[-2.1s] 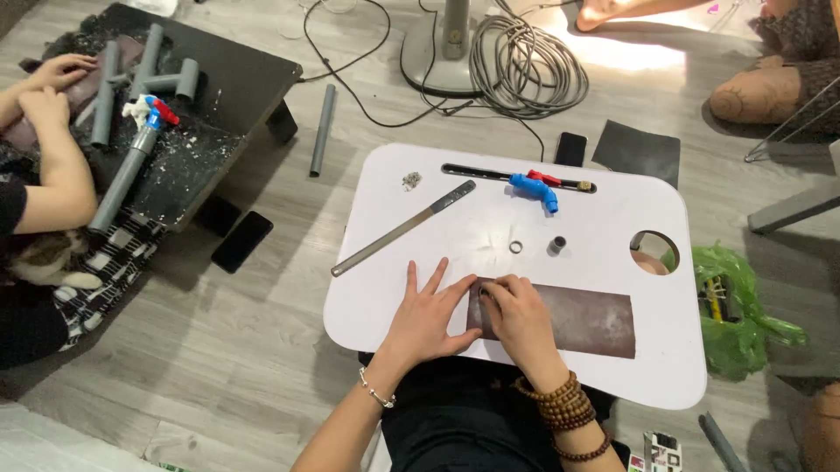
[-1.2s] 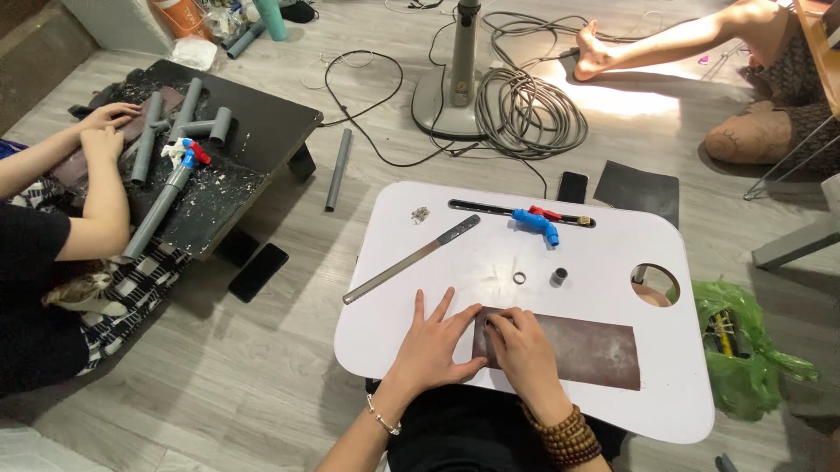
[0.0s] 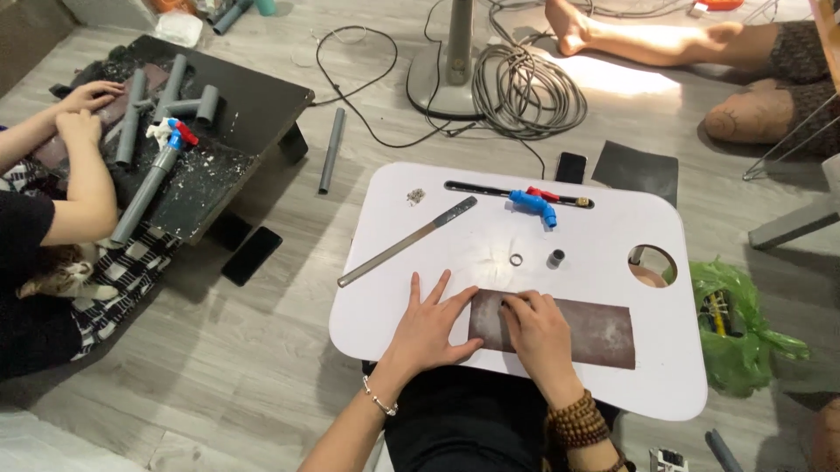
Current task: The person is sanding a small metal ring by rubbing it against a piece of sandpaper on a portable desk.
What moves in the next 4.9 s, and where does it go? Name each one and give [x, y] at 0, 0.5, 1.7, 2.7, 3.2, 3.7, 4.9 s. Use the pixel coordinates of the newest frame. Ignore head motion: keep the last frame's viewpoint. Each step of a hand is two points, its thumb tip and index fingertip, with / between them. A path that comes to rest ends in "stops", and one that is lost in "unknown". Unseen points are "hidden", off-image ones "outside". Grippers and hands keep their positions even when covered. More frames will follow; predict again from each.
small dark gray ring: [504, 303] [500, 302] [499, 320] [489, 332] [502, 323] [502, 318] [496, 302]
right hand: [506, 311]/[505, 298] [501, 311]/[499, 298] [498, 332]/[497, 318] [492, 340]/[487, 327] [502, 332]/[501, 320] [504, 327]/[504, 312] [497, 308]/[496, 294]

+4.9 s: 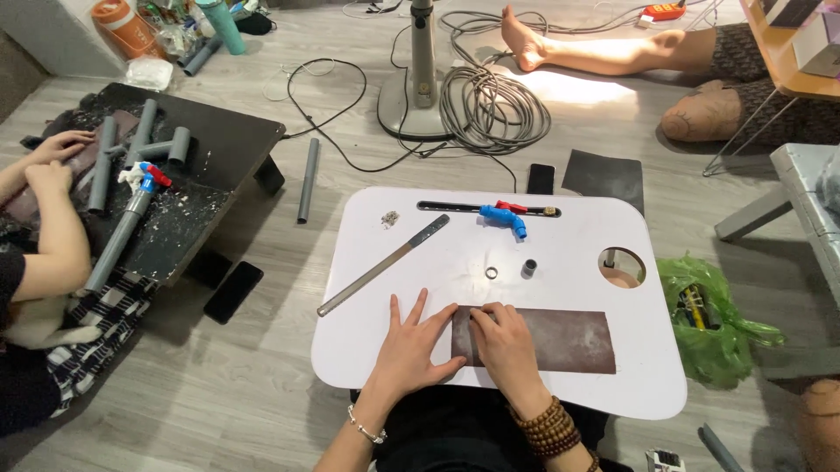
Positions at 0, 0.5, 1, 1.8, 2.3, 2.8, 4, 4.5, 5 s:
small dark gray ring: [472, 319] [470, 317] [468, 321] [484, 329] [482, 323] [469, 326] [472, 342] [479, 337] [489, 335]
right hand: [474, 325]/[472, 311] [470, 327]/[469, 314] [469, 331]/[466, 318] [485, 334]/[484, 322] [482, 329]/[483, 315] [470, 335]/[466, 322] [477, 350]/[470, 336] [483, 344]/[479, 331] [492, 342]/[490, 332]

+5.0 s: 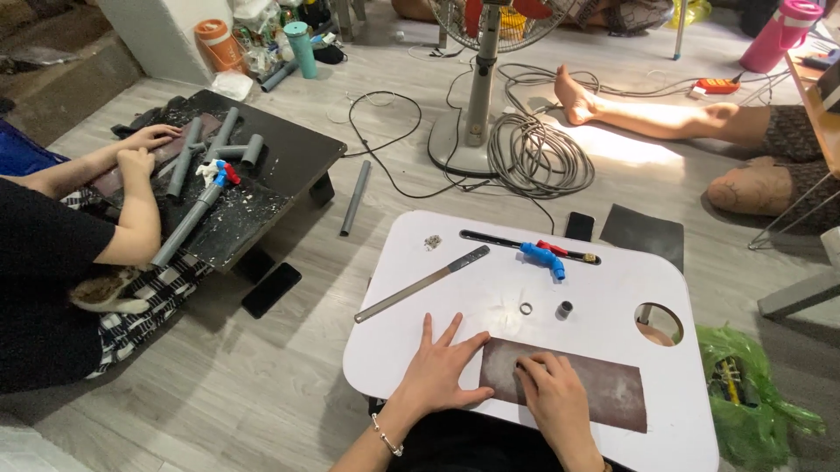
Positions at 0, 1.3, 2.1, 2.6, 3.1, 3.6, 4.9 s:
small dark gray ring: [518, 366] [502, 380] [495, 355] [490, 370] [489, 378] [498, 386] [494, 387]
right hand: [520, 374]/[519, 363] [505, 391]/[501, 379] [498, 366]/[495, 351] [494, 381]/[487, 364] [492, 388]/[487, 375] [499, 394]/[495, 381] [498, 397]/[494, 382]

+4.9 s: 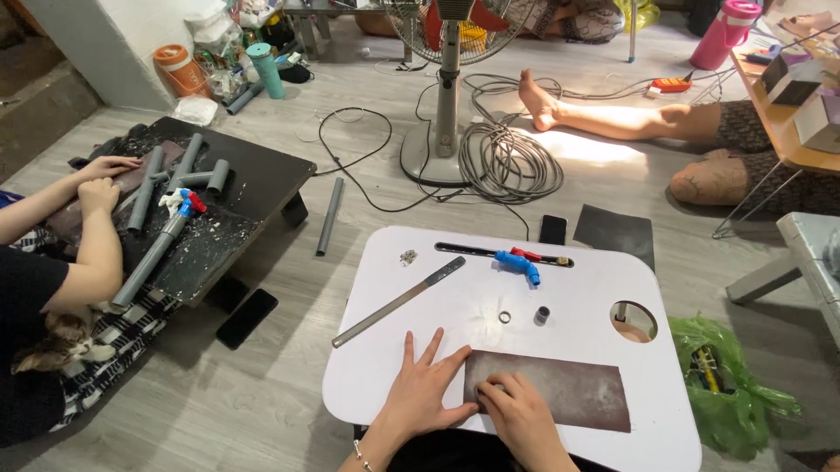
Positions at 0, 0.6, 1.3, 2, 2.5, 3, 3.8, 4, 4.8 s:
small dark gray ring: [478, 392] [485, 376] [505, 380] hidden hidden hidden hidden hidden [496, 368]
left hand: [477, 407]/[468, 347] [481, 409]/[473, 352] [478, 411]/[467, 353] [423, 349]/[428, 327] [433, 375]/[441, 339] [449, 406]/[441, 343] [461, 413]/[455, 349] [469, 418]/[462, 353] [478, 413]/[473, 355]
right hand: [482, 402]/[477, 388] [485, 386]/[484, 377] [505, 385]/[504, 375] [488, 399]/[489, 379] [484, 389]/[491, 384] [494, 384]/[501, 385] [501, 397]/[507, 395] [491, 387]/[495, 383] [494, 376]/[496, 368]

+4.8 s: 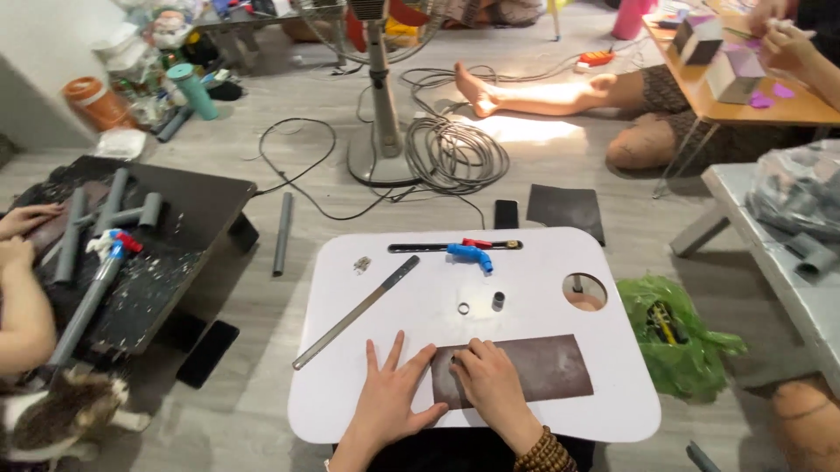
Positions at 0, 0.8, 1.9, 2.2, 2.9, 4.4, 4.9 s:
small dark gray ring: [455, 359] [459, 358] [448, 365] [470, 374] [439, 369] [445, 386] [455, 392]
right hand: [455, 368]/[456, 359] [459, 365]/[461, 357] [452, 375]/[450, 360] [475, 381]/[474, 371] [443, 377]/[438, 365] [451, 396]/[446, 380] [454, 398]/[458, 389]

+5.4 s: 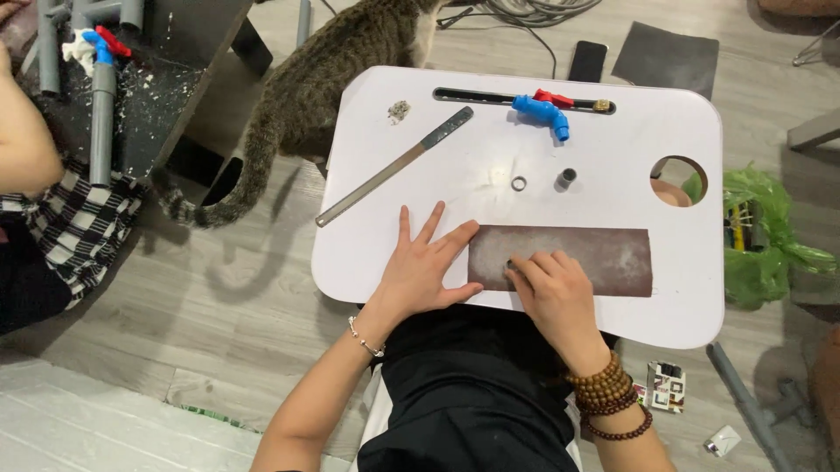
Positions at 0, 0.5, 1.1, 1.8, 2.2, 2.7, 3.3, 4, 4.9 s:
small dark gray ring: [511, 265] [510, 259] [504, 248] [493, 274] [498, 266] [491, 271] [503, 277] [490, 263] [491, 264]
right hand: [508, 270]/[513, 263] [508, 266]/[513, 257] [509, 270]/[501, 243] [494, 283]/[492, 268] [495, 273]/[497, 265] [491, 280]/[489, 267] [502, 285]/[501, 273] [491, 273]/[486, 259] [494, 273]/[489, 259]

